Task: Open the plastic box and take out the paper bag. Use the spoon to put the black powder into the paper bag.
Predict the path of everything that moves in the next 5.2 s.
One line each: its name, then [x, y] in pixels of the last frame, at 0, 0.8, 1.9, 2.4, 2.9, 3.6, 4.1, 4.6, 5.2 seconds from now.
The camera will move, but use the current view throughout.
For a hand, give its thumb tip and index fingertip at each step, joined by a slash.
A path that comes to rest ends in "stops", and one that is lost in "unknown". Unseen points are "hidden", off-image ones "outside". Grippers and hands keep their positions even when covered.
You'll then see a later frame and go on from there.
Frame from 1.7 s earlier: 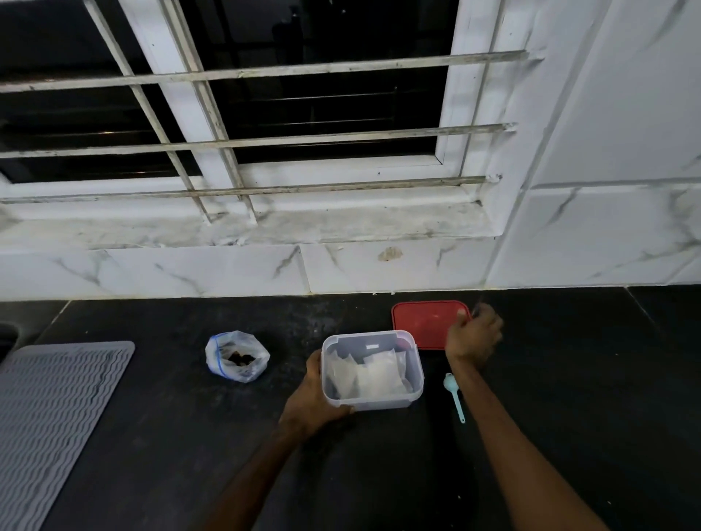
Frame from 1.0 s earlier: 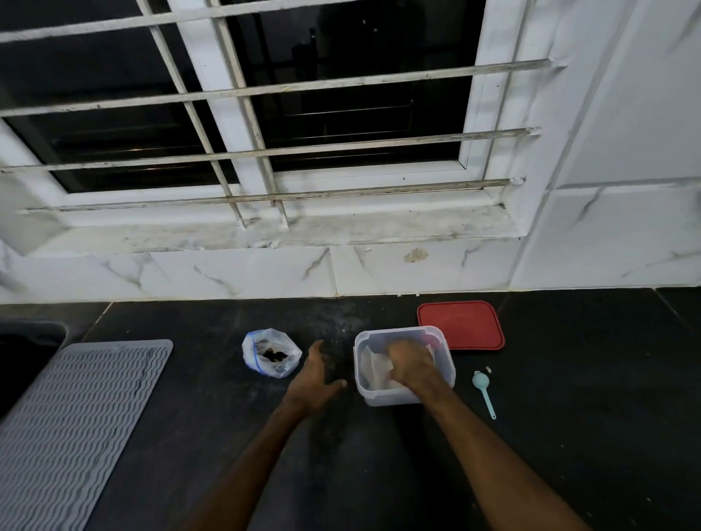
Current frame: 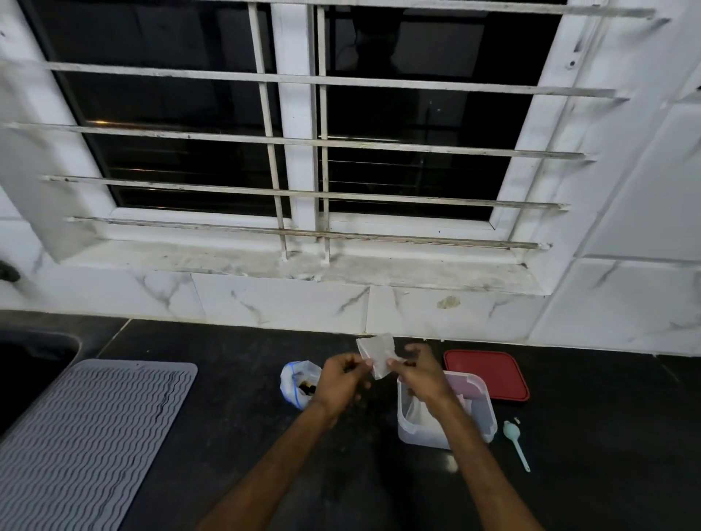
small white paper bag: [377, 355] [360, 376] [337, 379] [350, 420] [394, 457] [408, 444] [412, 449] [405, 442] [405, 442]
light blue plastic spoon: [515, 441] [515, 441] [515, 441] [515, 441] [515, 441] [515, 441] [511, 432] [550, 403] [320, 385]
left hand: [371, 361]/[373, 371] [358, 375]/[346, 365] [319, 364]/[316, 342] [342, 409]/[333, 400] [411, 490]/[385, 416] [428, 452]/[403, 419] [433, 469]/[400, 421] [324, 388]/[291, 388] [303, 394]/[291, 411]
right hand: [387, 362]/[402, 352] [360, 374]/[364, 372] [351, 394]/[346, 377] [364, 425]/[358, 424] [409, 451]/[399, 449] [511, 400]/[507, 399] [505, 443]/[523, 426] [549, 409]/[555, 417] [323, 382]/[329, 391]

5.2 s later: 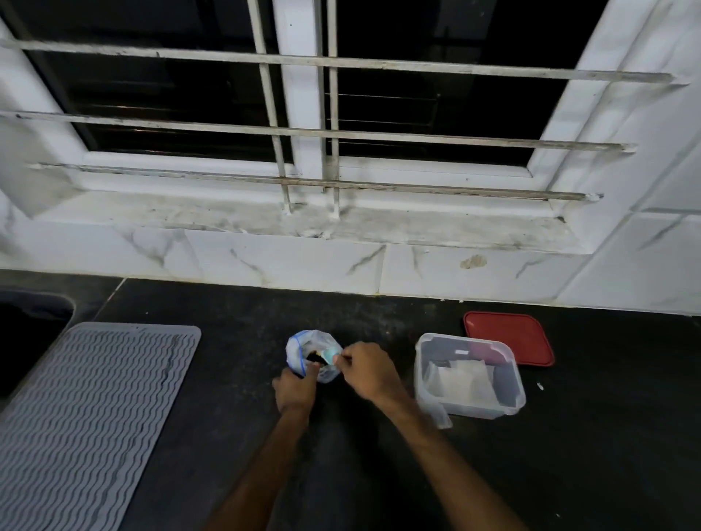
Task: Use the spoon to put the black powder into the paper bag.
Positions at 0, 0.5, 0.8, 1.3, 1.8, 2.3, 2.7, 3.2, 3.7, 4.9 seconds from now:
small white paper bag: [435, 412] [435, 412] [435, 412] [435, 412] [435, 412] [432, 424] [430, 425] [432, 428] [433, 429] [405, 410]
light blue plastic spoon: [333, 356] [331, 358] [334, 361] [338, 354] [436, 382] [445, 414] [439, 411] [440, 410] [447, 402] [331, 358]
left hand: [314, 361]/[302, 377] [311, 367]/[301, 374] [317, 368]/[309, 369] [315, 368]/[291, 361] [429, 439]/[396, 385] [454, 433]/[422, 399] [444, 432]/[417, 399] [442, 437]/[418, 401] [438, 434]/[394, 391] [316, 373]/[320, 373]
right hand: [337, 353]/[343, 362] [336, 362]/[343, 358] [328, 375]/[335, 376] [343, 351]/[335, 371] [446, 384]/[434, 402] [455, 420]/[448, 437] [442, 413]/[444, 418] [446, 409]/[444, 403] [453, 401]/[448, 417] [337, 362]/[340, 367]

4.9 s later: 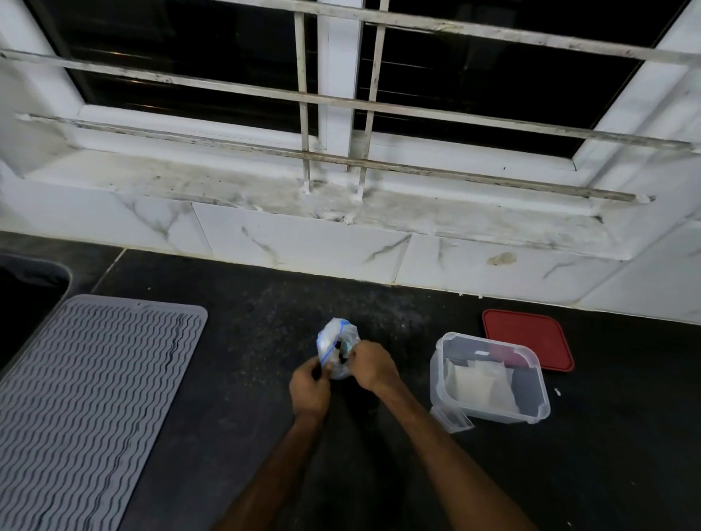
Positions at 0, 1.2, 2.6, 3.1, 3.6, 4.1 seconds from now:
small white paper bag: [451, 417] [451, 417] [462, 442] [455, 435] [452, 425] [452, 425]
light blue plastic spoon: [347, 353] [350, 358] [467, 423] [488, 415] [344, 372] [349, 348]
clear zip bag of black powder: [338, 348] [321, 355] [321, 355] [321, 355] [321, 355] [333, 352]
left hand: [331, 366]/[334, 366] [299, 369]/[273, 349] [471, 455]/[437, 406] [467, 464]/[423, 404] [316, 369]/[272, 365] [320, 361]/[309, 364]
right hand: [352, 356]/[355, 360] [359, 359]/[349, 378] [477, 431]/[470, 416] [498, 421]/[492, 423] [349, 373]/[348, 375] [354, 353]/[357, 351]

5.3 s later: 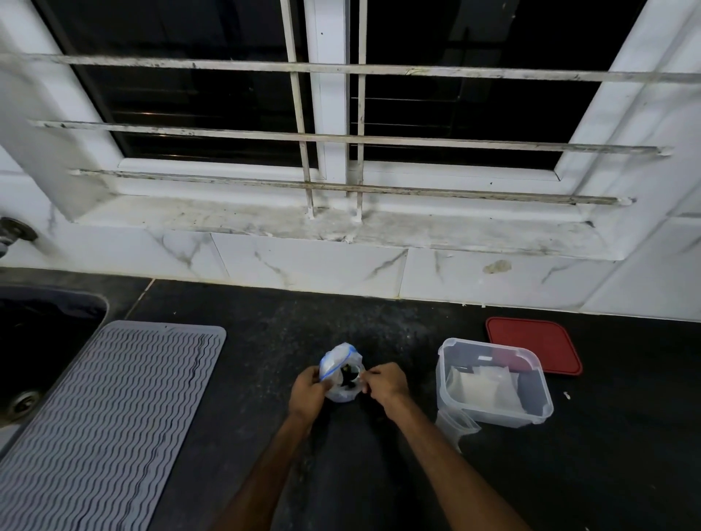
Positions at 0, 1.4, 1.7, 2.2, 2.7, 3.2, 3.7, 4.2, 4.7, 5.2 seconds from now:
small white paper bag: [457, 427] [457, 433] [460, 435] [460, 440] [462, 445] [462, 448] [469, 453] [464, 439] [456, 439] [465, 440]
light blue plastic spoon: [357, 377] [525, 443] [537, 456] [546, 464] [569, 471] [561, 493] outside stops
left hand: [330, 385]/[332, 377] [445, 434]/[440, 413] [446, 431]/[451, 418] [444, 435]/[448, 418] [445, 429]/[449, 426] [443, 425]/[447, 427] [463, 429]/[460, 429] [451, 423]/[454, 424] [450, 424]/[450, 422] [445, 415]/[449, 415]
right hand: [363, 381]/[362, 394] [485, 418]/[486, 436] [482, 421]/[479, 423] [480, 433]/[476, 423] [510, 434]/[509, 431] [525, 460]/[528, 451] [469, 436]/[470, 434] [463, 433]/[462, 422] [457, 430]/[456, 429] [466, 426]/[467, 428]

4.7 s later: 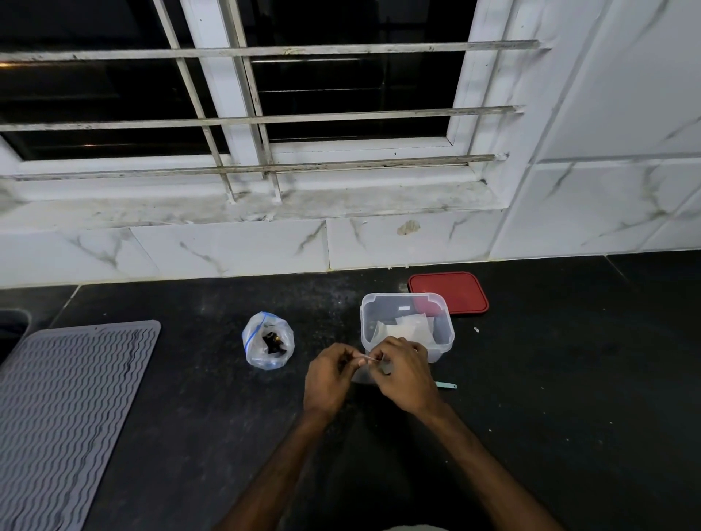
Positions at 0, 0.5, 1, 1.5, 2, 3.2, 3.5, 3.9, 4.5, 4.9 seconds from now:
small white paper bag: hidden hidden hidden hidden hidden [375, 327] [369, 332] [354, 321] [352, 315] [337, 324]
left hand: [363, 360]/[362, 359] [358, 353]/[361, 352] [359, 352]/[359, 352] [363, 359]/[362, 357] [365, 368]/[367, 363] [366, 316]/[359, 333] [358, 325]/[355, 339] [342, 313]/[332, 325] [342, 313]/[331, 306] [355, 336]/[349, 307]
right hand: [368, 364]/[368, 363] [376, 359]/[377, 361] [375, 352]/[375, 347] [384, 354]/[386, 357] [396, 359]/[394, 353] [377, 320]/[370, 318] [381, 315]/[371, 317] [360, 333]/[367, 325] [357, 325]/[353, 330] [354, 329]/[342, 325]

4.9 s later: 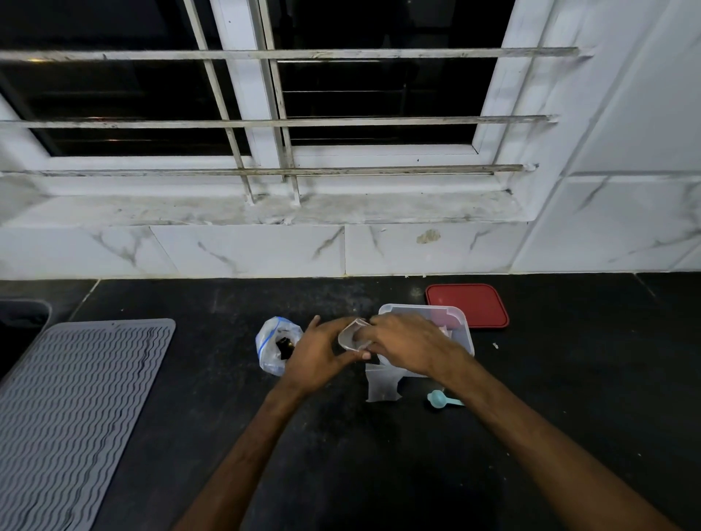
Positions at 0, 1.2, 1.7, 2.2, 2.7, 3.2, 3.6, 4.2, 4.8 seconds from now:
small white paper bag: [355, 336] [370, 405] [389, 391] [384, 395] stops
light blue plastic spoon: [445, 400] [445, 400] [448, 400] [475, 372] [332, 358] [299, 349] [295, 350] [292, 348] [289, 344]
left hand: [374, 351]/[368, 319] [390, 410]/[366, 384] [410, 391]/[371, 371] [353, 387]/[309, 382] [284, 353]/[237, 363] [276, 351]/[264, 350] [273, 352]/[267, 347] [286, 344]/[267, 342] [285, 338]/[266, 344]
right hand: [372, 343]/[359, 338] [463, 395]/[467, 394] [467, 406]/[464, 395] [493, 396]/[490, 386] [345, 364]/[344, 365] [302, 357]/[305, 357] [301, 356]/[300, 367] [299, 352]/[295, 363] [295, 349]/[292, 356]

